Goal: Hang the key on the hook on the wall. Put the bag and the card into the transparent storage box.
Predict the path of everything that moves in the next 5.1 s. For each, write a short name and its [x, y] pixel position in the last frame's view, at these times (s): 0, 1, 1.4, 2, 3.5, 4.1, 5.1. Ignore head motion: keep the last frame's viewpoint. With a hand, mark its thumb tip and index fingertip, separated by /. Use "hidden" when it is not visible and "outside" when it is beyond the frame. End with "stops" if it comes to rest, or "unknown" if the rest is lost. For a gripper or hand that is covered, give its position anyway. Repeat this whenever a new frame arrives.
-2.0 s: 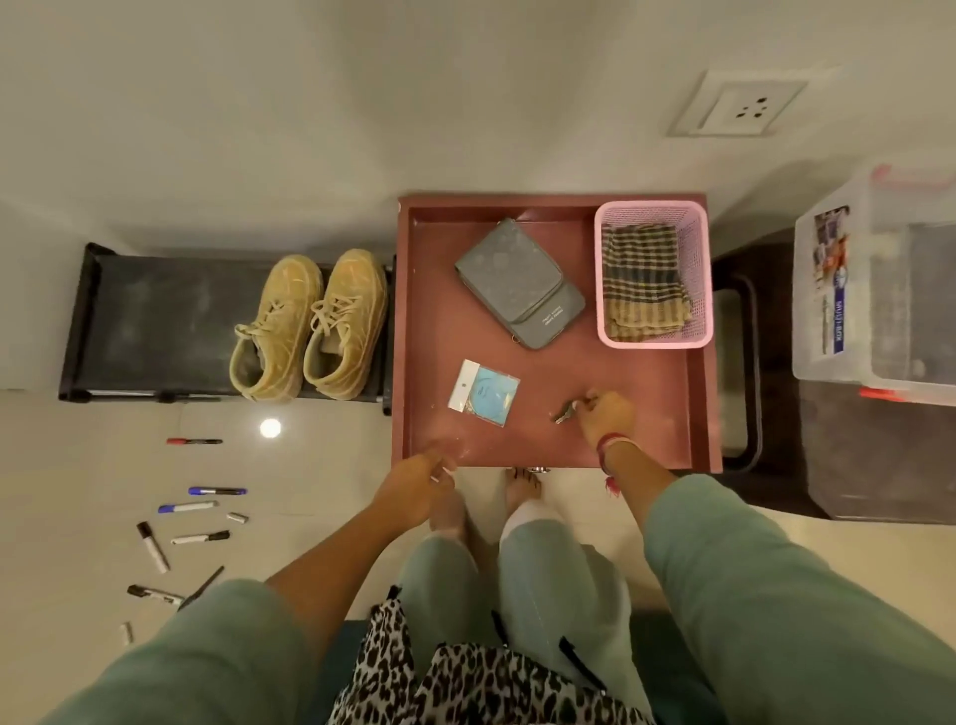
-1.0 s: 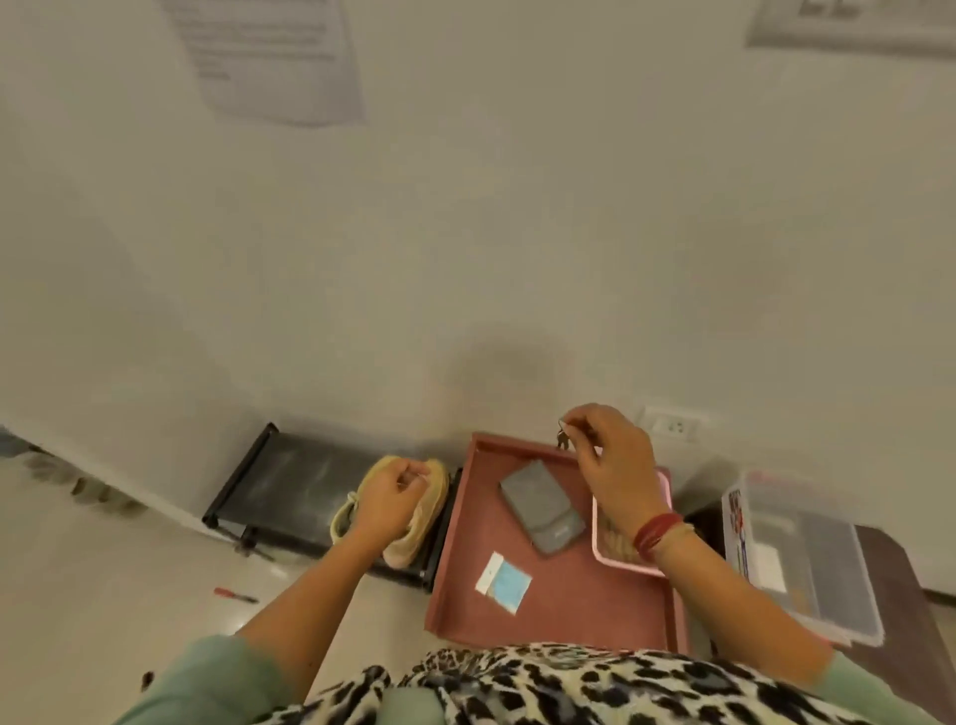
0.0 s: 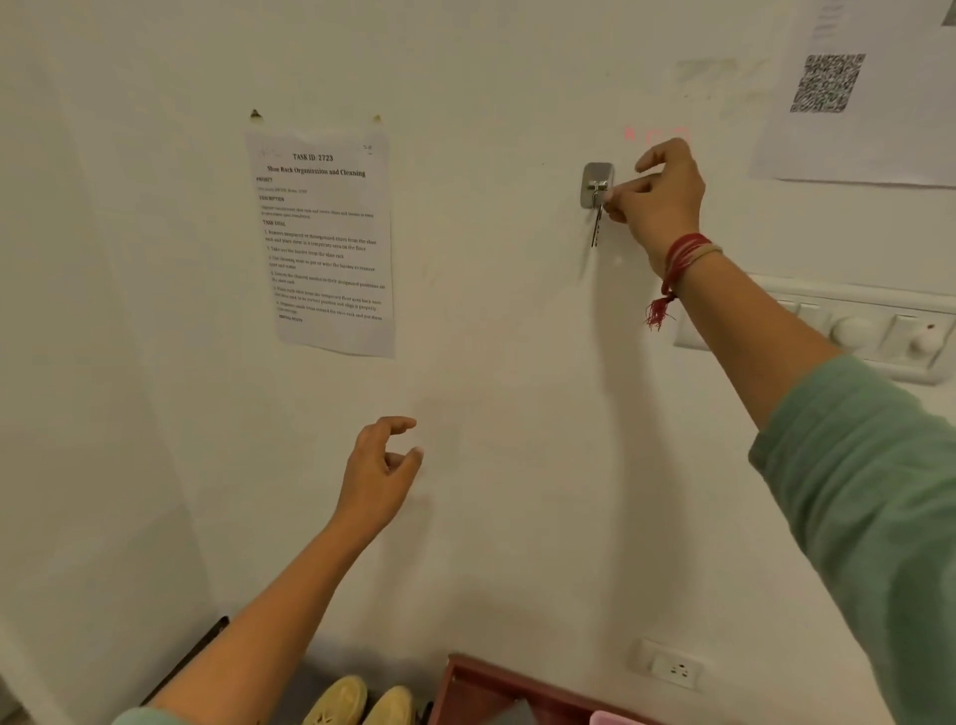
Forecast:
small gray zippered bag: [517, 715] [517, 715] [517, 715] outside outside outside outside
left hand: [415, 447]/[414, 421] [406, 633]/[399, 600] outside outside outside outside outside
right hand: [623, 203]/[639, 171] [585, 580]/[599, 585] outside outside outside outside outside

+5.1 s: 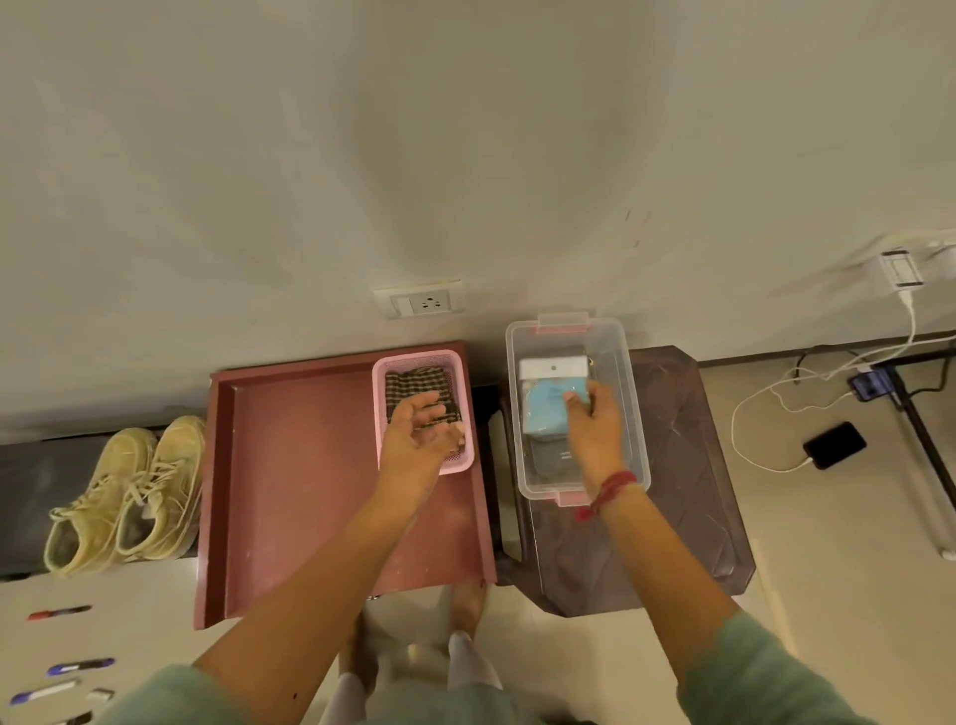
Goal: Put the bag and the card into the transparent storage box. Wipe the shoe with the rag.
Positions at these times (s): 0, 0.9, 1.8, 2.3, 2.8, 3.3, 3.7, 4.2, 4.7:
blue and white card packet: [553, 396] [551, 379] [571, 381] stops
checkered rag: [420, 392] [420, 392] [431, 406] [371, 424] [295, 464] [250, 521] [286, 592] [380, 565] [383, 559]
tan lace-up shoe: [163, 489] [163, 489] [163, 489] [163, 489] [163, 489] [163, 489] [159, 517] [222, 602] [234, 603]
left hand: [459, 426]/[440, 396] [339, 438]/[336, 422] [209, 467]/[207, 447] [155, 502]/[154, 483] [137, 612]/[121, 557] [179, 552]/[136, 533] [156, 582]/[107, 550] [222, 694]/[189, 612] [247, 672]/[178, 628]
right hand: [569, 394]/[570, 385] [536, 386]/[547, 368] [411, 420]/[411, 394] [384, 393]/[394, 394] [308, 460]/[283, 434] [276, 535]/[246, 518] [278, 607]/[267, 585] [341, 577]/[327, 553] [345, 558]/[341, 547]

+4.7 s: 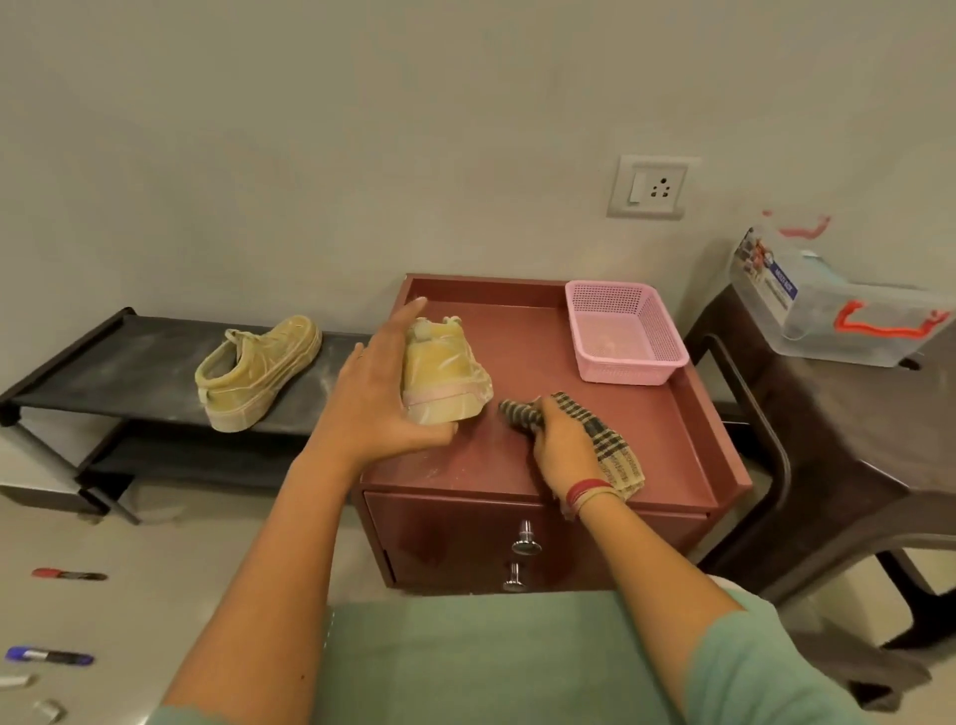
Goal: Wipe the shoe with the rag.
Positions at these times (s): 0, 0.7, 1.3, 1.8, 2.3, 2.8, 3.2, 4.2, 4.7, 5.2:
checkered rag: [586, 439] [483, 367] [470, 356] [452, 349] [437, 347] [432, 346] [483, 391] [454, 414] [459, 426] [439, 424]
tan lace-up shoe: [444, 372] [451, 372] [445, 380] [432, 377] [420, 385] [411, 384] [432, 374] [399, 386] [398, 391] [378, 398]
left hand: [458, 430]/[429, 299] [474, 420]/[425, 278] [469, 422]/[417, 280] [454, 414]/[389, 276] [449, 418]/[385, 276] [446, 416]/[382, 278] [448, 422]/[386, 279] [397, 436]/[380, 325] [388, 453]/[360, 346] [356, 450]/[344, 354]
right hand: [540, 423]/[533, 414] [498, 366]/[468, 341] [468, 367]/[444, 355] [458, 359]/[435, 348] [435, 371]/[425, 372] [416, 384]/[405, 389] [485, 365]/[452, 349] [451, 371]/[422, 343] [464, 380]/[441, 344] [440, 426]/[404, 384]

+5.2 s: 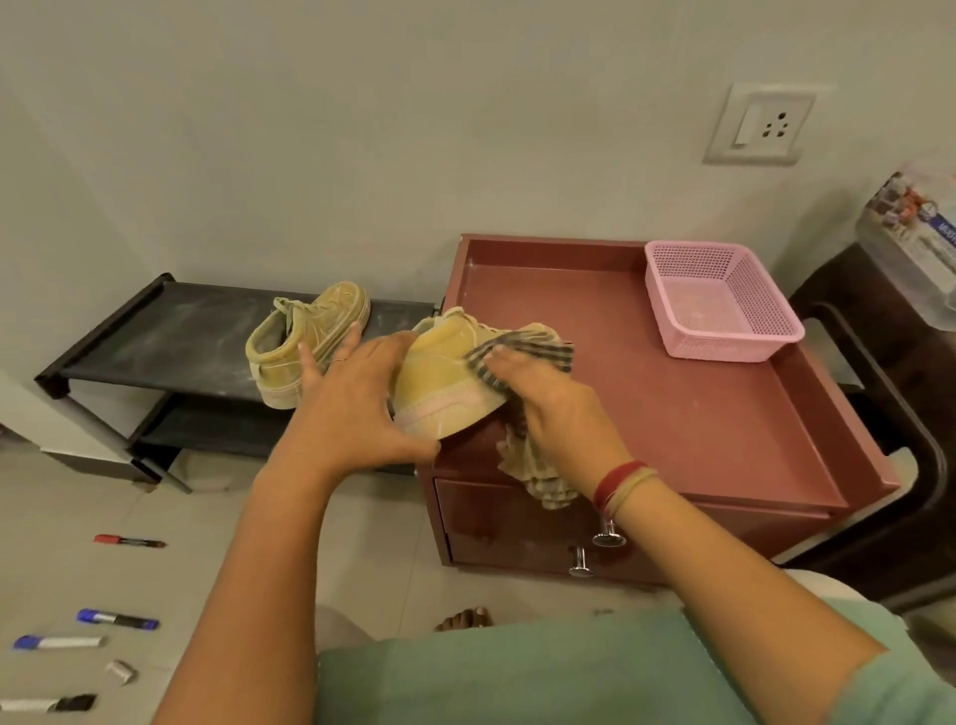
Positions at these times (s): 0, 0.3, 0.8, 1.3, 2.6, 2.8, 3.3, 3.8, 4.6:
checkered rag: [526, 407] [520, 384] [559, 421] [487, 350] [536, 365] [545, 370] [580, 437] [575, 448] [579, 446]
tan lace-up shoe: [451, 375] [444, 368] [469, 374] [457, 380] [464, 372] [467, 375] [479, 381] [472, 378] [483, 384]
left hand: [440, 438]/[418, 326] [452, 431]/[399, 325] [435, 448]/[437, 315] [446, 447]/[436, 323] [439, 426]/[422, 314] [447, 417]/[433, 318] [449, 437]/[441, 323] [444, 440]/[441, 328] [436, 453]/[449, 338]
right hand: [526, 409]/[486, 361] [514, 396]/[474, 362] [566, 362]/[535, 331] [496, 387]/[451, 360] [536, 379]/[497, 357] [539, 384]/[506, 363] [585, 389]/[545, 364] [578, 414]/[537, 390] [592, 387]/[558, 367]

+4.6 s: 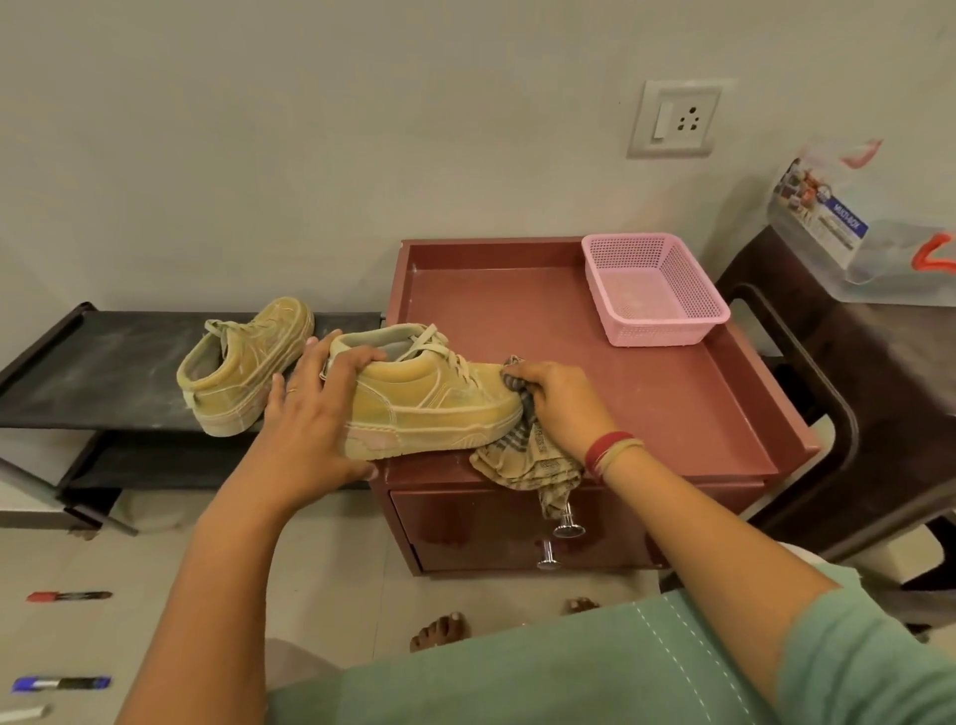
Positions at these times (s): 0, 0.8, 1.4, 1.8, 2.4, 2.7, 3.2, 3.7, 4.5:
checkered rag: [529, 444] [531, 442] [527, 438] [524, 437] [536, 441] [538, 443] [552, 433] [525, 419] [568, 342]
tan lace-up shoe: [424, 393] [427, 400] [427, 398] [424, 401] [423, 401] [422, 401] [427, 400] [425, 399] [421, 353]
left hand: [383, 468]/[384, 350] [388, 440]/[375, 388] [385, 376]/[375, 378] [386, 378]/[373, 377] [393, 381]/[319, 336] [397, 379]/[335, 344] [392, 376]/[319, 371] [397, 379]/[315, 375] [453, 377]/[345, 280]
right hand: [537, 385]/[503, 368] [530, 391]/[491, 372] [523, 404]/[490, 364] [519, 410]/[489, 371] [549, 400]/[513, 370] [549, 401]/[515, 373] [574, 379]/[548, 354] [535, 391]/[509, 359] [582, 301]/[572, 253]

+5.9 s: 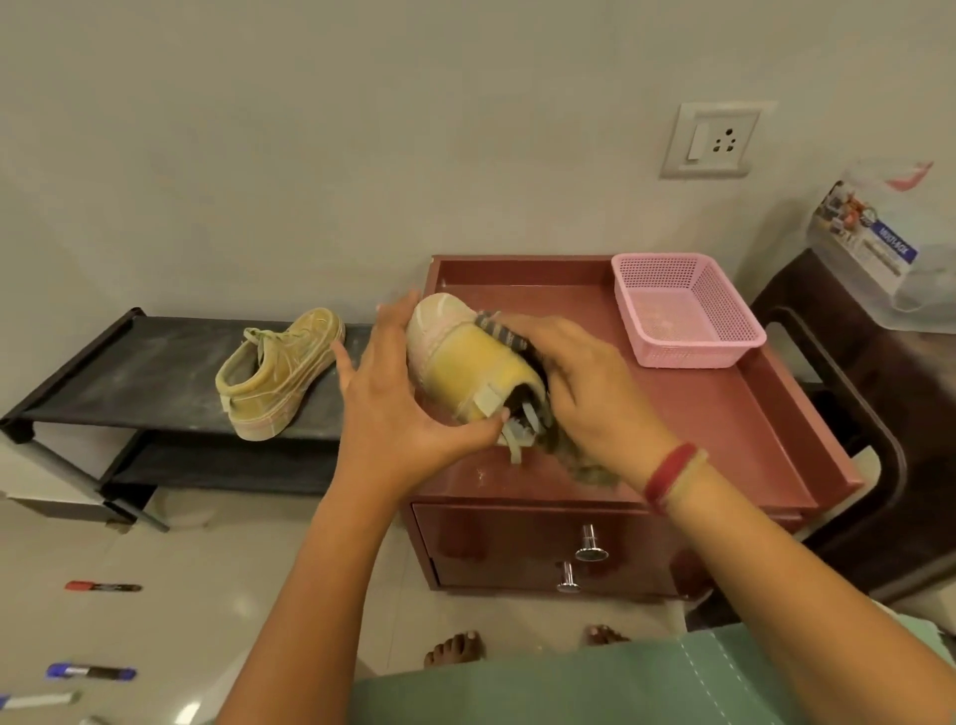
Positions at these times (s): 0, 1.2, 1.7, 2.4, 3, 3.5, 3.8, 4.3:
checkered rag: [541, 392] [510, 380] [526, 429] [548, 447] [473, 400] [512, 403] [516, 393] [553, 418]
tan lace-up shoe: [475, 369] [428, 398] [451, 402] [459, 403] [448, 407] [453, 410] stops
left hand: [514, 408]/[431, 289] [444, 419]/[370, 351] [468, 433]/[382, 338] [463, 436]/[387, 365] [446, 455]/[391, 366] [460, 457]/[397, 370] [461, 452]/[398, 367] [460, 444]/[388, 367]
right hand: [546, 359]/[489, 317] [519, 406]/[478, 374] [538, 423]/[491, 387] [558, 403]/[523, 365] [440, 429]/[413, 391] [490, 390]/[473, 353] [477, 402]/[460, 362] [526, 370]/[522, 339]

